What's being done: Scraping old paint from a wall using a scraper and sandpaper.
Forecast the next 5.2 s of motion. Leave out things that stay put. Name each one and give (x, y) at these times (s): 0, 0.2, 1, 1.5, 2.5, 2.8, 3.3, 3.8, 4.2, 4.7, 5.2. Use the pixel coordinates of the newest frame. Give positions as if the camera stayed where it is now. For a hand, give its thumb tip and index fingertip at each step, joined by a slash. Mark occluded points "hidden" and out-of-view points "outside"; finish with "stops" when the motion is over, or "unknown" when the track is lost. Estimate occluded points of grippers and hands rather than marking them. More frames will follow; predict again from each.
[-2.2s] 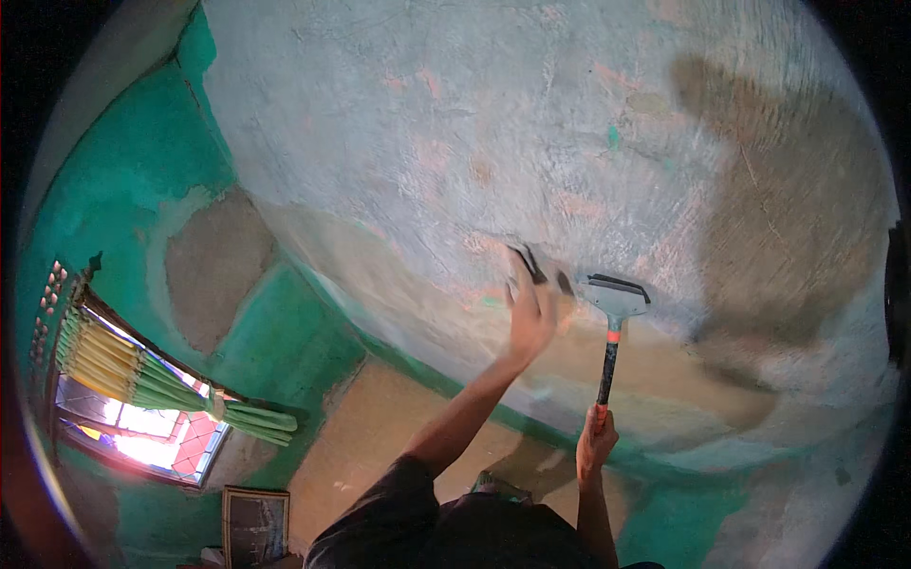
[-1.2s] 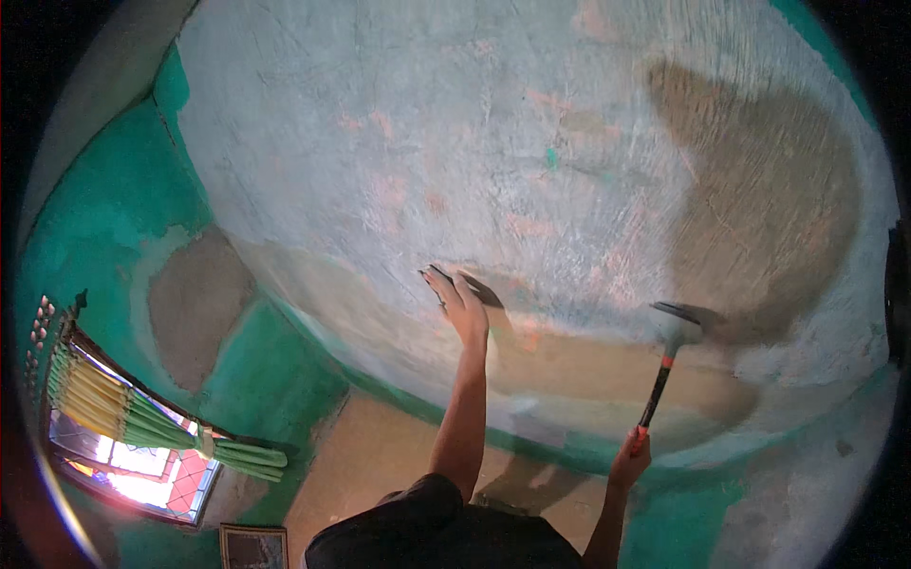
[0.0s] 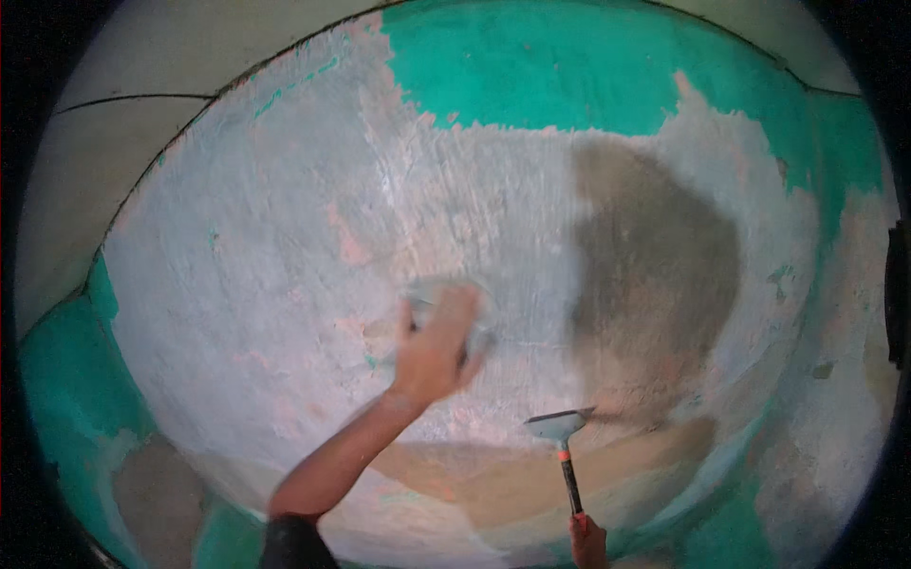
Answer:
paint scraper with black and orange handle: (565, 457) (560, 456) (543, 453) (540, 452) (545, 454) (550, 453) (542, 456) (548, 469) (561, 493) (538, 455) (546, 453)
folded piece of sandpaper: (448, 303) (393, 195) (684, 241) (713, 201) (712, 125) (743, 222) (722, 133) (750, 215) (755, 163) (749, 186) (749, 184)
left hand: (452, 323)/(434, 277) (484, 269)/(471, 219) (681, 276)/(700, 241) (717, 216)/(723, 177) (729, 181)/(734, 147) (740, 249)/(744, 218) (747, 193)/(746, 161) (750, 250)/(757, 217) (770, 218)/(766, 191) (763, 210)/(759, 169) (753, 209)/(754, 172)

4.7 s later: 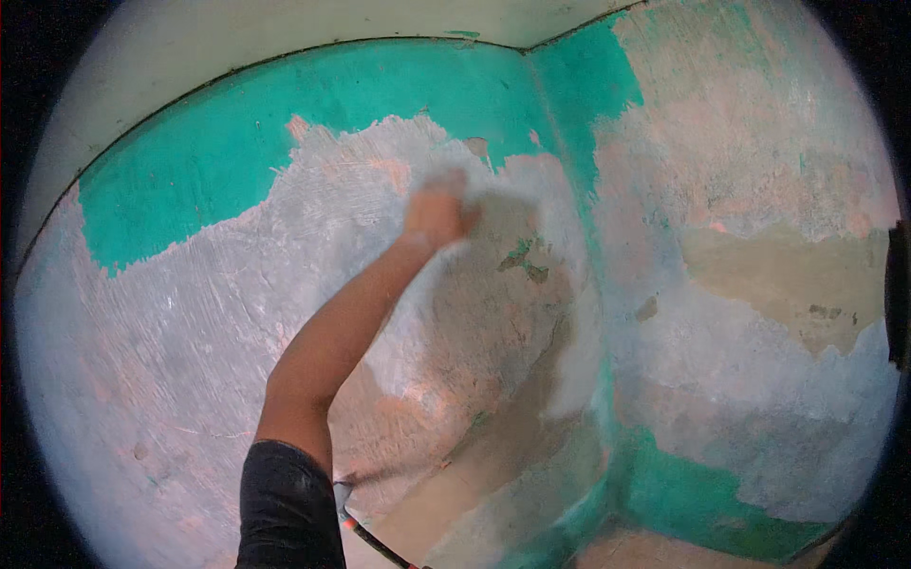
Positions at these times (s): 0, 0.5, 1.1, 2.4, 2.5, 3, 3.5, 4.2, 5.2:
paint scraper with black and orange handle: (353, 525) (354, 521) (350, 524) (363, 529) (366, 529) (367, 527) (371, 527) (376, 524) (368, 524)
folded piece of sandpaper: (446, 181) (445, 179) (460, 260) (323, 204) (377, 288) (371, 284) (293, 257) (295, 298) (320, 324)
left hand: (472, 196)/(453, 157) (460, 202)/(450, 163) (469, 273)/(471, 237) (364, 280)/(356, 236) (380, 330)/(380, 290) (370, 328)/(368, 285) (313, 329)/(300, 281) (308, 361)/(301, 318) (358, 369)/(323, 325)
right hand: outside outside/(412, 567) outside outside outside outside outside/(430, 568) outside/(435, 568) outside

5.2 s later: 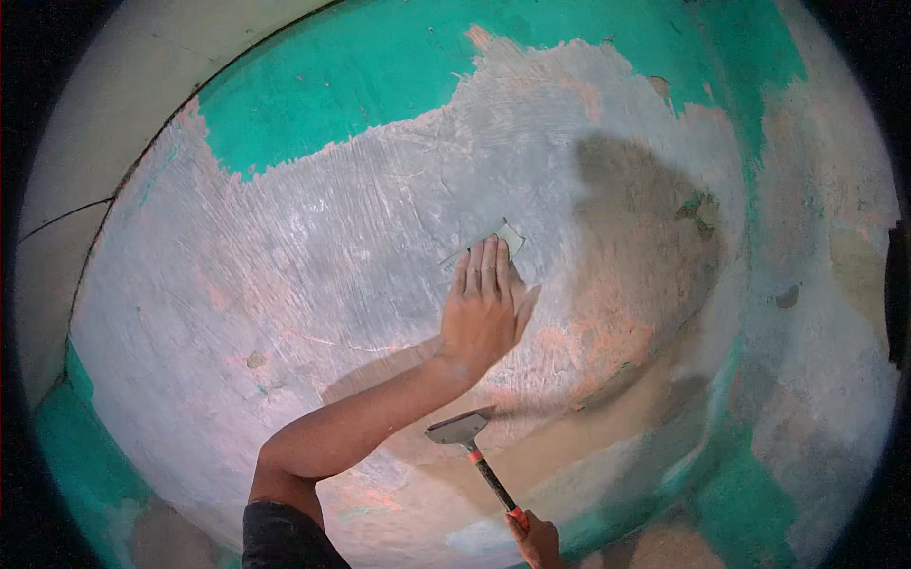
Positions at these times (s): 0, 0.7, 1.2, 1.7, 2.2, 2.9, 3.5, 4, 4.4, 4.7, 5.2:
folded piece of sandpaper: (495, 243) (455, 206) (426, 206) (462, 243) (408, 210) (477, 292) (462, 243) (446, 241) (467, 238) (510, 266) (484, 239)
left hand: (528, 296)/(499, 245) (448, 253)/(432, 198) (421, 269)/(417, 225) (455, 310)/(465, 273) (407, 264)/(392, 210) (454, 314)/(464, 268) (441, 275)/(447, 227) (438, 278)/(442, 231) (480, 286)/(480, 235) (513, 297)/(507, 245) (500, 292)/(495, 244)
right hand: (510, 520)/(513, 515) (509, 517)/(513, 517) (510, 516)/(513, 518) (508, 516)/(513, 516) (506, 492)/(518, 492) (503, 467)/(507, 460) (508, 464)/(507, 458) (506, 463)/(506, 457) (504, 464)/(502, 455) (505, 466)/(505, 458) (501, 470)/(507, 461)

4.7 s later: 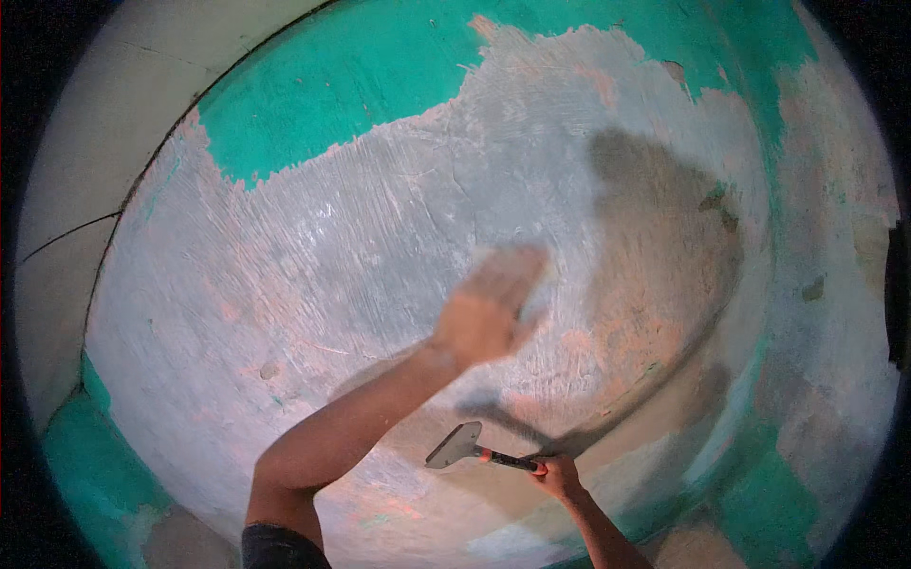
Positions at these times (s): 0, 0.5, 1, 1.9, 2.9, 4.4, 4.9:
paint scraper with black and orange handle: (485, 455) (485, 455) (474, 458) (456, 459) (460, 460) (474, 462) (470, 461)
folded piece of sandpaper: (532, 265) (504, 237) (554, 360) (598, 392) (626, 263) (569, 245) (588, 260)
left hand: (536, 297)/(529, 243) (522, 293)/(516, 242) (544, 370)/(566, 333) (590, 407)/(611, 383) (624, 317)/(630, 270) (575, 287)/(574, 236) (594, 292)/(590, 247)

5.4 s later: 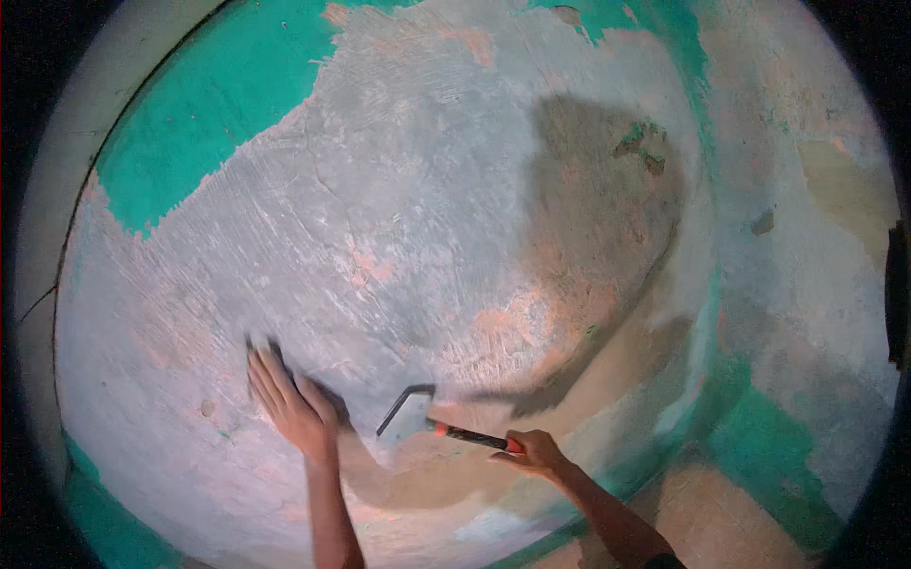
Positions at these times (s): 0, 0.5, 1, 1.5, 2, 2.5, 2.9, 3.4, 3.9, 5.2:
paint scraper with black and orange handle: (441, 428) (562, 272) (556, 280) (543, 288) (539, 287) (535, 293) (531, 291) (523, 286) (524, 284) (560, 286)
folded piece of sandpaper: (265, 358) (362, 454) (359, 453) (356, 452) (356, 452) (356, 452) (356, 452) (354, 452) (355, 450) (369, 439)
left hand: (307, 374)/(269, 350) (417, 445)/(361, 449) stops
right hand: (499, 453)/(508, 445) (626, 357)/(633, 328) (648, 363)/(631, 317) (633, 373)/(617, 326) (626, 374)/(615, 329) (620, 376)/(612, 335) (619, 378)/(610, 337) (607, 380)/(604, 340) (609, 379)/(606, 338) (548, 372)/(555, 361)

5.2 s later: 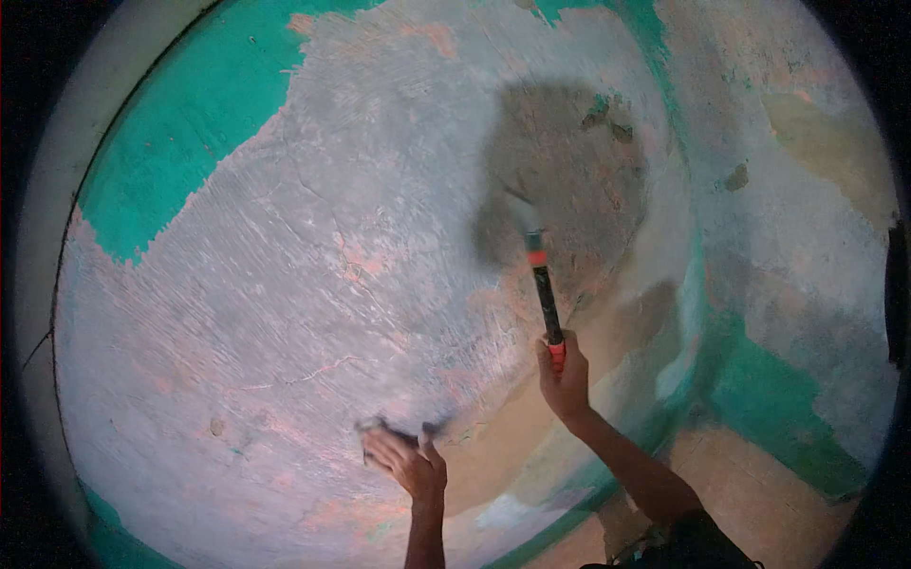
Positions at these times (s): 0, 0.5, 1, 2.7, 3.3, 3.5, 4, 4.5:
paint scraper with black and orange handle: (538, 259) (558, 245) (549, 250) (551, 255) (547, 257) (555, 257) (556, 252) (577, 251)
folded piece of sandpaper: (374, 438) (459, 195) (432, 184) (388, 134) (465, 194) (433, 193) (462, 325) (468, 402)
left hand: (418, 432)/(369, 428) (486, 251)/(468, 198) (481, 237)/(453, 190) (448, 188)/(411, 142) (473, 229)/(465, 182) (444, 239)/(435, 189) (450, 370)/(451, 325) (466, 436)/(475, 395)
right hand: (539, 344)/(544, 332) (520, 318)/(519, 321) (519, 317)/(523, 329) (521, 321)/(521, 322) (523, 321)/(527, 335) (525, 321)/(527, 335) (527, 319)/(530, 336) (535, 321)/(538, 337)

